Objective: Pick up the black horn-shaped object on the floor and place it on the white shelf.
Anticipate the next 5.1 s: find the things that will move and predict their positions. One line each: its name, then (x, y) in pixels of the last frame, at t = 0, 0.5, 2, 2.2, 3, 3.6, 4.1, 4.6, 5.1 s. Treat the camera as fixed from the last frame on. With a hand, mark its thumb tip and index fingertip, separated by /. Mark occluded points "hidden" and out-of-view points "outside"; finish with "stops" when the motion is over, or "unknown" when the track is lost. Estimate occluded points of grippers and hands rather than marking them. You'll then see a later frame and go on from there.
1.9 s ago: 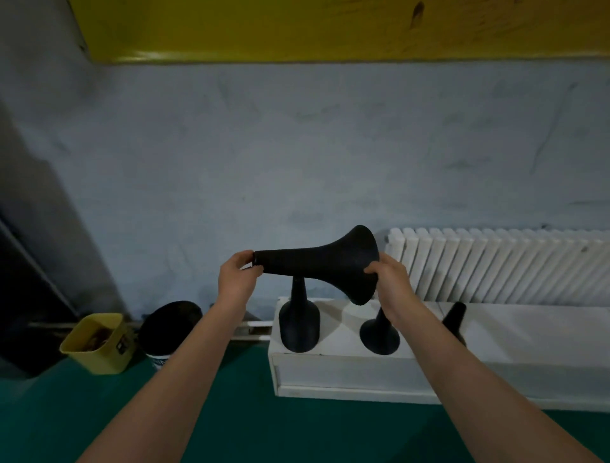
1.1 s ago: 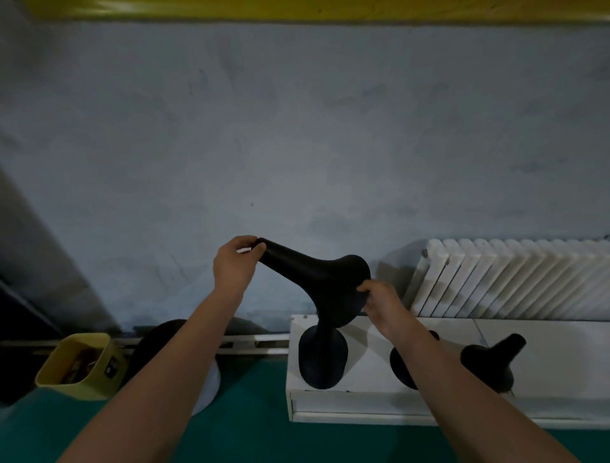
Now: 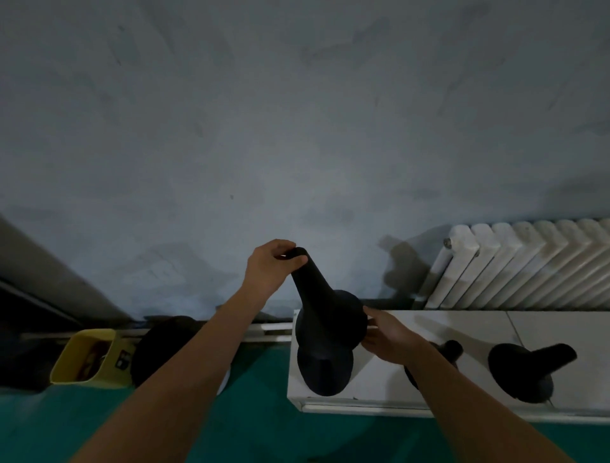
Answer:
black horn-shaped cone: (324, 307) (319, 328) (330, 354) (330, 354) hidden hidden hidden hidden hidden
left hand: (305, 257)/(297, 246) (310, 293)/(303, 280) (362, 295)/(352, 280) (392, 263)/(382, 248) (579, 249)/(586, 235) outside unknown
right hand: (362, 308)/(354, 319) (350, 327)/(348, 335) (391, 284)/(383, 284) (439, 247)/(416, 250) outside unknown

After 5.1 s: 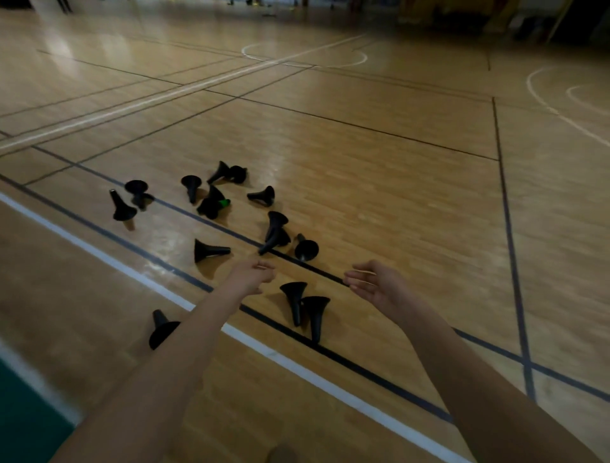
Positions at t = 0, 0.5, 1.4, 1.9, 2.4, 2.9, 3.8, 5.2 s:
black horn-shaped cone: (315, 314) (315, 314) (315, 314) (315, 314) (315, 314) (315, 314) (318, 312) (365, 232)
left hand: (275, 270)/(277, 267) (315, 227)/(318, 225) (321, 205)/(322, 207) (323, 218)/(325, 219) (331, 236)/(332, 239) (319, 271)/(322, 277) (320, 296)/(319, 299) (367, 204)/(363, 212)
right hand: (361, 266)/(351, 269) (376, 222)/(369, 226) (376, 212)/(369, 215) (367, 236)/(361, 236) (363, 265)/(358, 264) (331, 309)/(329, 311) (314, 331)/(316, 339) (379, 281)/(377, 283)

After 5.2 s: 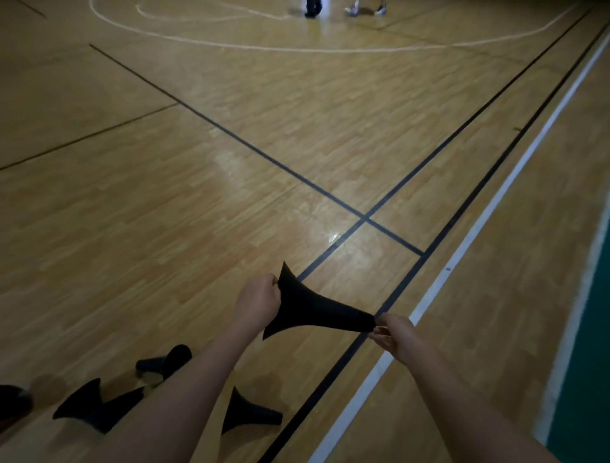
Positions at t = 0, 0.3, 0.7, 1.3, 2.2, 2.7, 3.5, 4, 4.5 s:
black horn-shaped cone: (307, 306) (328, 289) (397, 284) outside hidden hidden hidden hidden hidden
left hand: (273, 282)/(277, 293) (292, 260)/(296, 270) (361, 238)/(365, 249) outside unknown
right hand: (379, 324)/(374, 326) (410, 312)/(405, 312) (483, 332)/(482, 331) outside unknown

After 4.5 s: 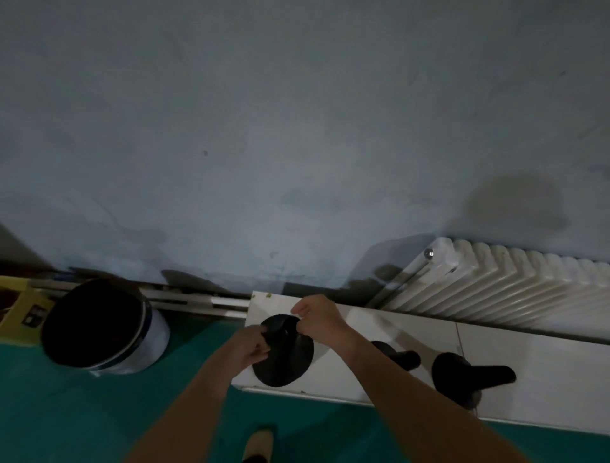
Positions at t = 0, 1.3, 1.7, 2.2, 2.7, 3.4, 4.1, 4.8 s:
black horn-shaped cone: (283, 346) (336, 420) (336, 420) hidden hidden hidden hidden hidden
left hand: (263, 350)/(269, 335) (498, 319)/(504, 323) (590, 461)/outside outside unknown
right hand: (296, 327)/(290, 313) outside/(605, 392) outside unknown

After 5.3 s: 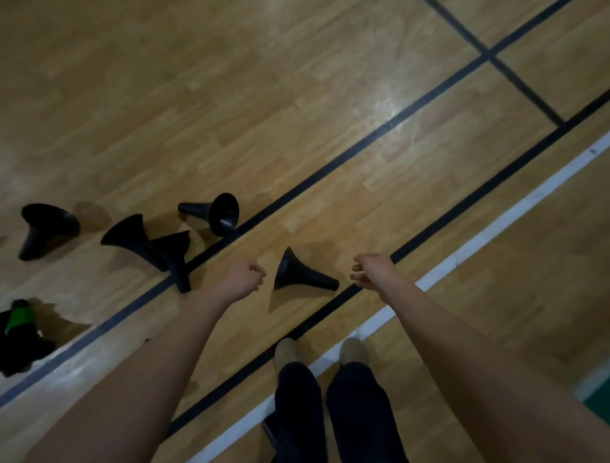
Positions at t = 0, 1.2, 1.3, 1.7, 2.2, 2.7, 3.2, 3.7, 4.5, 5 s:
black horn-shaped cone: (299, 273) (304, 274) (308, 274) (337, 249) (446, 143) outside hidden hidden hidden hidden
left hand: (257, 269)/(265, 273) (286, 265)/(288, 255) (288, 263)/(288, 252) (291, 225)/(293, 208) (361, 54)/(386, 38) unknown
right hand: (357, 260)/(355, 265) (344, 282)/(349, 283) (355, 282)/(357, 285) (423, 263)/(418, 265) outside/(600, 194) unknown

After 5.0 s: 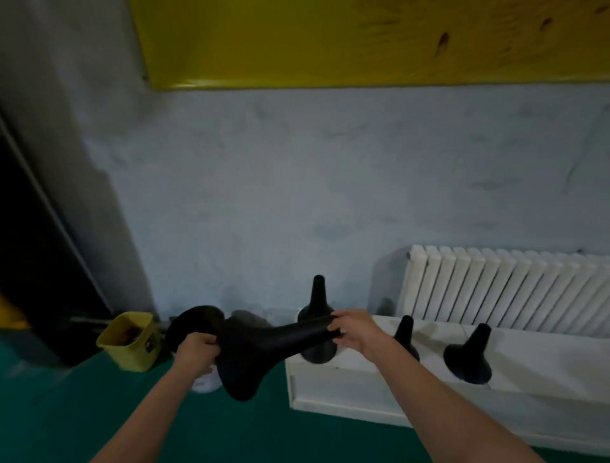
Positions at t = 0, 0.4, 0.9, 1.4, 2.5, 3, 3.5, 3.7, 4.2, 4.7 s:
black horn-shaped cone: (264, 349) (318, 288) (322, 261) (312, 281) (344, 278) (344, 278) hidden hidden hidden hidden
left hand: (210, 356)/(217, 359) (282, 292)/(285, 291) (298, 276)/(300, 276) (292, 300)/(293, 299) unknown
right hand: (327, 328)/(327, 316) (363, 271)/(366, 263) (345, 250)/(349, 245) (321, 263)/(325, 259) (406, 258)/(402, 261) (518, 285)/(505, 285) outside/(597, 407) outside outside unknown

